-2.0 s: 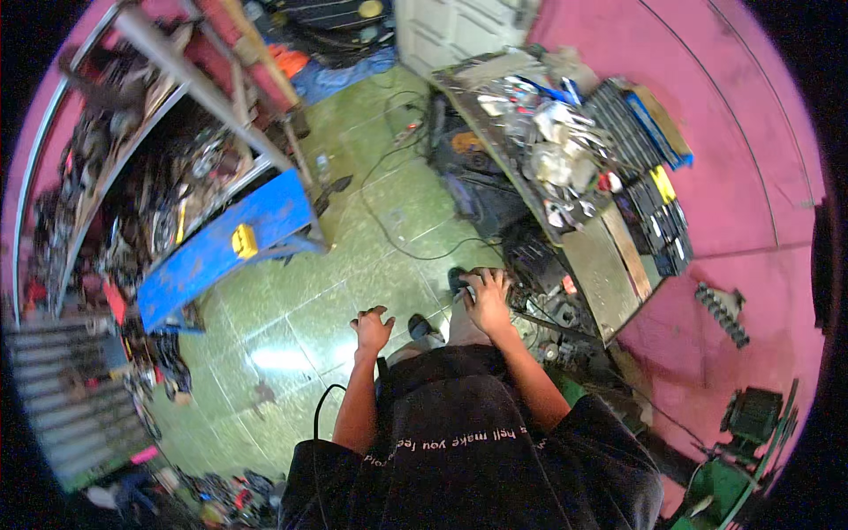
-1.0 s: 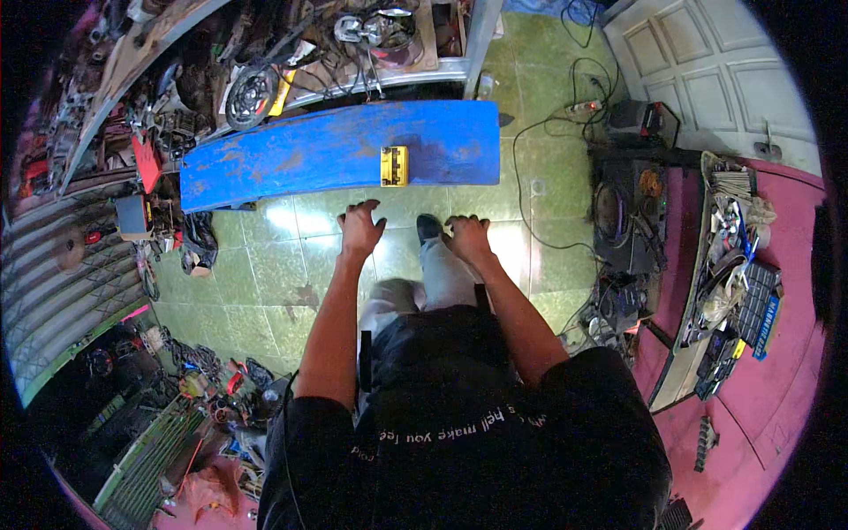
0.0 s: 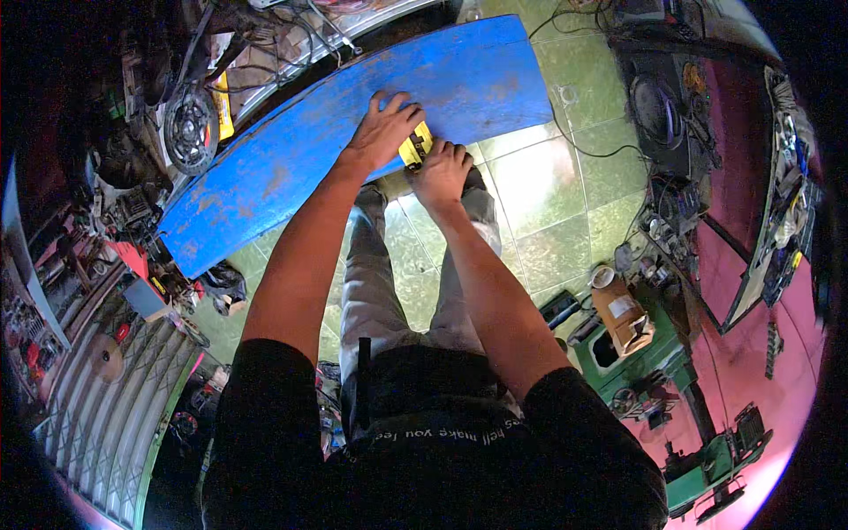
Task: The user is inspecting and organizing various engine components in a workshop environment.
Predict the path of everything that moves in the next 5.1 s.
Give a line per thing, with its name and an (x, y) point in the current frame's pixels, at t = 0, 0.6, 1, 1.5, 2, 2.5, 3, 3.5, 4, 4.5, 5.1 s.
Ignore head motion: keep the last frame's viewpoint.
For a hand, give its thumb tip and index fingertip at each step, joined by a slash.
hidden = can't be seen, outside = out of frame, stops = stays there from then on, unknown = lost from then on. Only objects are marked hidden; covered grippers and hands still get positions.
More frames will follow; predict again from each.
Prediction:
yellow motorcycle battery: (415, 144) (338, 267) (126, 362) hidden hidden hidden hidden hidden hidden hidden hidden
left hand: (399, 135)/(421, 114) (354, 270)/(319, 230) (168, 333)/(109, 314) unknown
right hand: (411, 171)/(437, 143) (387, 271)/(366, 222) (196, 341)/(128, 303) unknown

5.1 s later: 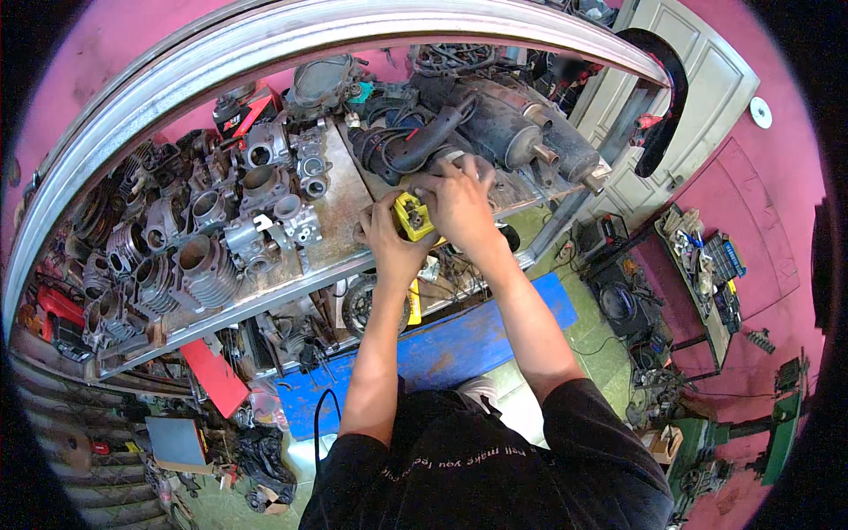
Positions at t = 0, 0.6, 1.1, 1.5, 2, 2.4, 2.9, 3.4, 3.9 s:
yellow motorcycle battery: (415, 215) (431, 209) stops
dark dirty rag: hidden (459, 178) (425, 222) (460, 245) (448, 238) (458, 208) (437, 240) (433, 245) (432, 245)
left hand: (439, 228)/(401, 193) (443, 229)/(403, 194) (421, 235)/(398, 193) (427, 235)/(399, 193) (428, 236)/(396, 192) (424, 238)/(398, 190) (431, 234)/(395, 191) (415, 228)/(393, 190) (407, 224)/(392, 191)
right hand: (431, 193)/(421, 185) (467, 177)/(467, 174) (427, 237)/(425, 225) (458, 237)/(459, 231) (448, 236)/(452, 218) (465, 205)/(465, 196) (435, 236)/(438, 225) (426, 248)/(429, 244) (430, 245)/(433, 237)

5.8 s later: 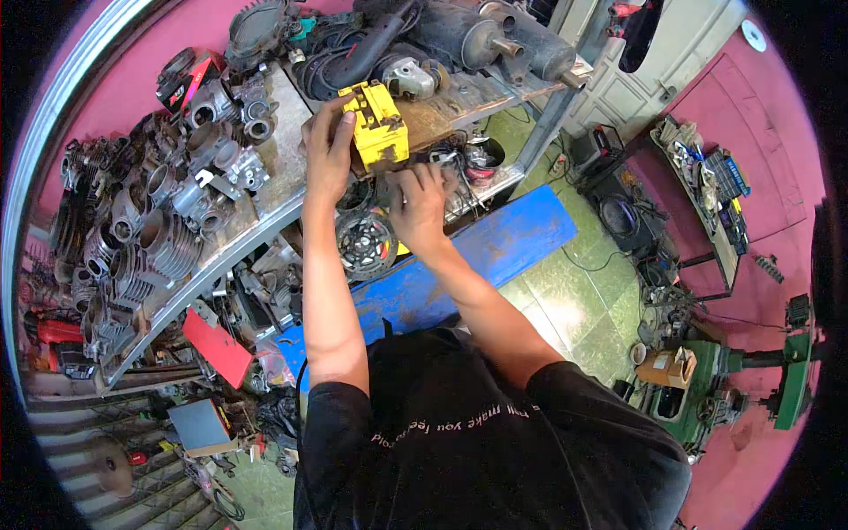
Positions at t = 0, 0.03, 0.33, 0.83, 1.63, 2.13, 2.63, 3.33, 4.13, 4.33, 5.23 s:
dark dirty rag: (387, 176) (388, 172) (367, 156) (435, 114) (430, 147) (364, 121) (385, 116) (368, 145) (458, 150) (448, 155) (405, 145)
left hand: (352, 116)/(351, 102) (351, 116)/(351, 101) (352, 116)/(350, 100) (359, 129)/(354, 104) (400, 126)/(351, 117) (335, 116)/(342, 106) (340, 118)/(344, 107) (345, 127)/(343, 108) (360, 143)/(344, 120) (396, 134)/(367, 125) (369, 124)/(359, 105)
right hand: (392, 179)/(393, 174) (394, 178)/(396, 171) (364, 170)/(360, 161) (435, 127)/(440, 122) (427, 154)/(431, 139) (355, 144)/(355, 140) (381, 145)/(375, 128) (369, 167)/(365, 156) (445, 145)/(451, 138) (440, 145)/(445, 138) (396, 163)/(398, 155)

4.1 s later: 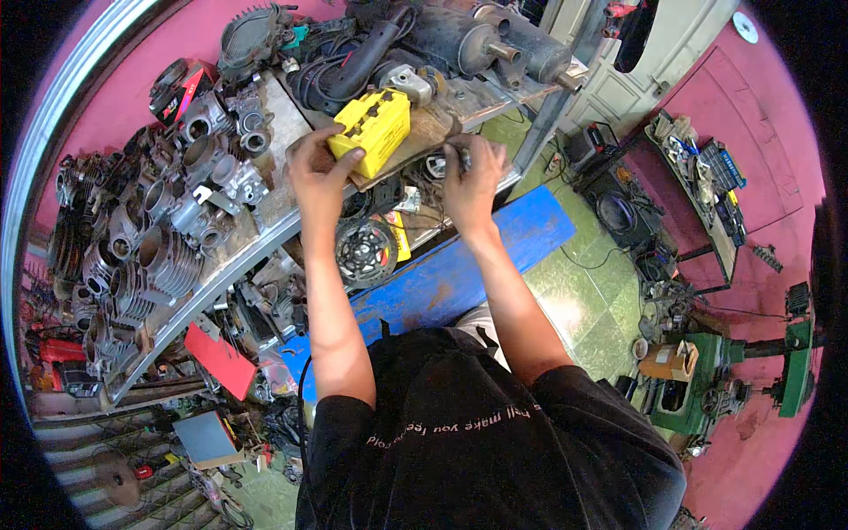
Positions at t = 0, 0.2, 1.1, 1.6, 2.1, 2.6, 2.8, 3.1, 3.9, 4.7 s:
yellow motorcycle battery: (371, 131) (376, 125) (385, 126) (383, 130) (380, 129) (377, 144) (404, 157) (512, 171) (718, 295) (743, 258)
dark dirty rag: (458, 156) (449, 161) (405, 153) (436, 116) (434, 107) (434, 107) (434, 107) (434, 107) hidden hidden
left hand: (359, 151)/(342, 129) (395, 142)/(366, 133) (367, 132)/(356, 112) (370, 137)/(352, 105) (359, 154)/(365, 88) (361, 170)/(358, 111) (392, 182)/(381, 124) (498, 196)/(494, 137) (702, 307)/(723, 274) (734, 264)/(746, 245)
right hand: (445, 151)/(451, 144) (440, 152)/(445, 144) (396, 170)/(398, 162) (429, 137)/(434, 125) (397, 149)/(421, 113) (390, 183)/(409, 123) (425, 198)/(438, 126) (519, 218)/(540, 146) (707, 322)/(731, 297) (736, 276)/(750, 265)

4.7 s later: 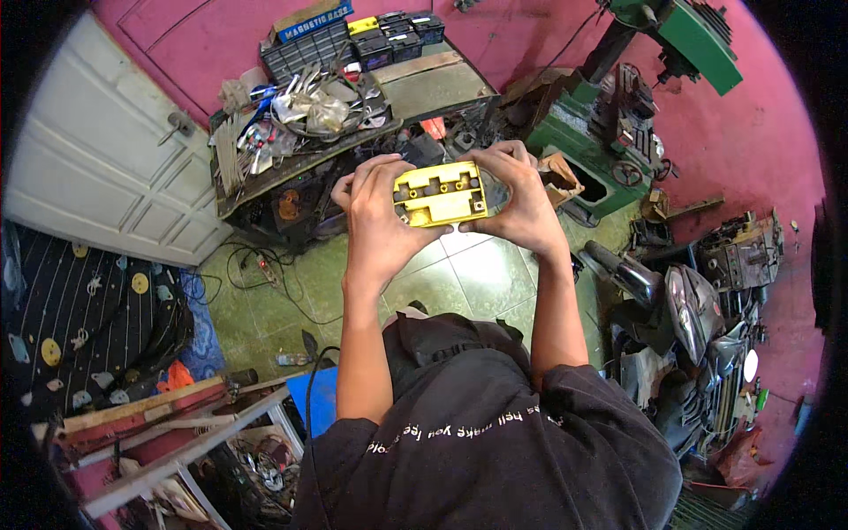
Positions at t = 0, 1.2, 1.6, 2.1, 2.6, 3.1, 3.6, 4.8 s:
yellow motorcycle battery: (439, 195) (453, 42) (444, 38) (439, 38) stops
left hand: (444, 226)/(412, 172) (450, 66)/(439, 49) (439, 62)/(428, 45) (432, 69)/(427, 50) (428, 71)/(423, 57) (430, 66)/(424, 50) (441, 142)/(436, 134) (400, 388)/(395, 393)
right hand: (469, 230)/(467, 161) (465, 69)/(460, 47) (454, 61)/(449, 42) (454, 62)/(450, 42) (450, 64)/(446, 46) (449, 63)/(447, 47) (472, 110)/(464, 97) (360, 354)/(354, 362)

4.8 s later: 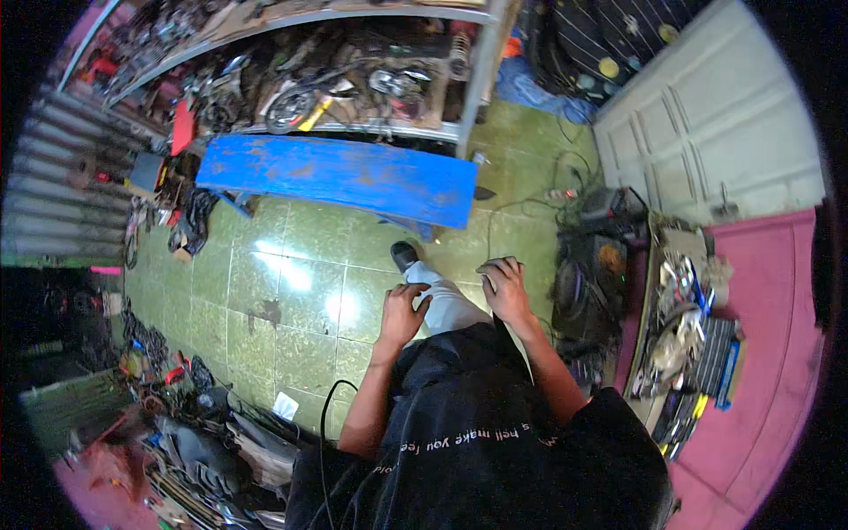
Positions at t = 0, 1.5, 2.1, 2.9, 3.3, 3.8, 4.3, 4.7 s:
dark dirty rag: hidden (280, 23) (272, 23) (381, 258) (409, 382) (517, 394) (571, 408) (618, 424)
left hand: (430, 298)/(427, 289) (268, 31)/(266, 26) (252, 31)/(249, 29) (359, 221)/(368, 215) (402, 355)/(414, 360) (521, 368)/(529, 368) (582, 387)/(590, 386) (625, 411)/(630, 409)
right hand: (484, 280)/(480, 271) (287, 31)/(293, 24) (291, 29)/(292, 22) (383, 307)/(386, 297) (400, 409)/(408, 410) (502, 422)/(508, 425) (559, 431)/(565, 432) (605, 441)/(609, 440)

